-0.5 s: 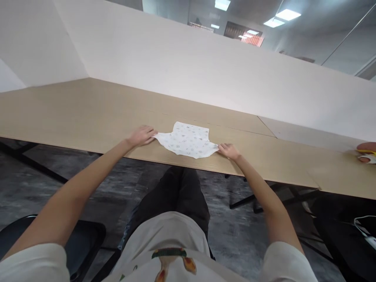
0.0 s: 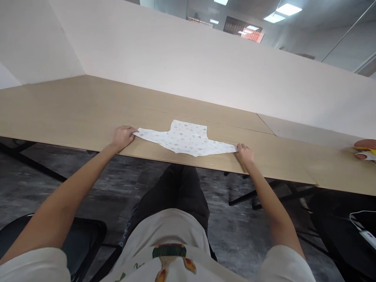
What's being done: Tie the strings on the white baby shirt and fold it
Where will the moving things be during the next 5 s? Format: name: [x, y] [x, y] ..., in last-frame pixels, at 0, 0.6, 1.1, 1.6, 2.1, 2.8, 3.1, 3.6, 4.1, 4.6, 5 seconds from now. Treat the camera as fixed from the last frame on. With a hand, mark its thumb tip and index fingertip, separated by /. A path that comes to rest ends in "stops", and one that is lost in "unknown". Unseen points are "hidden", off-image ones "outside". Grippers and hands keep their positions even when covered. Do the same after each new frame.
left hand: [134, 135]/[138, 133] [139, 130]/[137, 128] [138, 135]/[139, 129] [139, 135]/[139, 130] [139, 134]/[139, 130] [193, 146]/[195, 140] [168, 139]/[172, 141] [169, 148]/[170, 149] [168, 147]/[169, 150] [169, 129]/[171, 130] [174, 129]/[176, 131]
right hand: [239, 151]/[237, 149] [235, 149]/[235, 148] [235, 137]/[235, 134] [184, 134]/[182, 129] [177, 144]/[180, 139] [209, 154]/[208, 152] [214, 154]/[210, 151] [208, 154]/[202, 151] [208, 155]/[204, 156] [214, 137]/[211, 137] [211, 140]/[209, 141]

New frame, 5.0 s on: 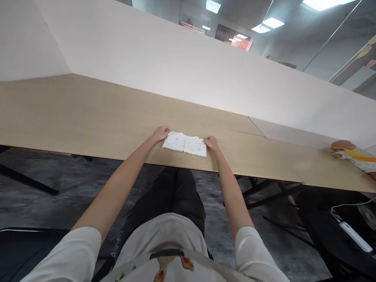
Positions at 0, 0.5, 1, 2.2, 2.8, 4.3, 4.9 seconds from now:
white patterned baby shirt: [185, 144] [186, 144] [186, 145] [186, 145] [186, 144] [194, 112] [183, 147]
left hand: [169, 132]/[171, 133] [169, 135]/[170, 136] [165, 134]/[166, 135] [167, 134]/[168, 135] [166, 135]/[167, 136] [166, 66]/[162, 71] [155, 131]/[148, 128]
right hand: [206, 142]/[204, 143] [207, 139]/[205, 142] [212, 139]/[209, 142] [211, 139]/[208, 143] [209, 140]/[207, 142] [231, 85]/[230, 91] [212, 142]/[217, 143]

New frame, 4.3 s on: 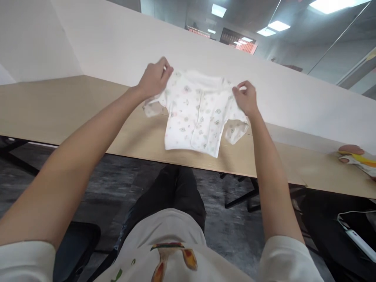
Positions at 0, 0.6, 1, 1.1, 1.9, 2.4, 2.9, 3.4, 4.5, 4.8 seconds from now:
white patterned baby shirt: [197, 112] [186, 146] [184, 147] [184, 147] [188, 146] stops
left hand: [172, 68]/[168, 73] [159, 130]/[153, 128] [153, 129]/[147, 126] [148, 126]/[146, 126] [189, 136]/[189, 137] [190, 136]/[190, 137] [189, 140]/[191, 139] [188, 142]/[188, 143] stops
right hand: [234, 87]/[233, 92] [214, 142]/[219, 143] [222, 141]/[221, 140] [225, 137]/[225, 134] [193, 136]/[190, 135] [193, 136]/[191, 137] [195, 136]/[194, 133] [194, 140]/[192, 136] [192, 143]/[190, 139] [192, 142]/[191, 139]

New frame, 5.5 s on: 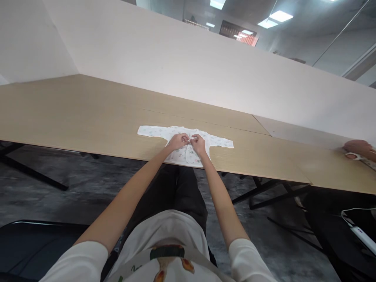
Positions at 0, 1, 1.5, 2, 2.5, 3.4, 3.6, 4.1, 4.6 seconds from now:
left hand: [189, 143]/[189, 141] [188, 143]/[187, 146] [187, 149]/[187, 150] [187, 149]/[188, 149] [187, 150]/[188, 147] [186, 148]/[187, 148] [187, 138]/[187, 139] [188, 135]/[190, 135] [188, 134]/[190, 134]
right hand: [192, 140]/[191, 137] [196, 139]/[197, 134] [190, 150]/[190, 145] [191, 148]/[191, 144] [195, 148]/[195, 142] [196, 136]/[193, 135] [195, 135]/[193, 134] stops

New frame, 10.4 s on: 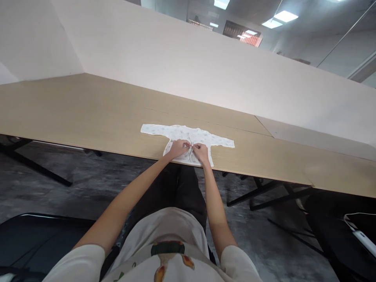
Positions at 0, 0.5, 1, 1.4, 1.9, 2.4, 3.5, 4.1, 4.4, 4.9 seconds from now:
left hand: [189, 147]/[191, 147] [189, 146]/[190, 145] [189, 146]/[191, 144] [188, 147]/[191, 144] [173, 132]/[174, 126] [162, 121]/[162, 119] [149, 141]/[148, 137] [143, 134]/[141, 133] [142, 135]/[139, 130] [141, 135]/[138, 129]
right hand: [194, 147]/[191, 147] [193, 147]/[190, 148] [193, 148]/[191, 149] [193, 148]/[191, 147] [205, 138]/[204, 138] [216, 129]/[217, 128] [232, 155]/[229, 151] [237, 152]/[237, 151] [227, 138]/[227, 137] [188, 137]/[189, 137]

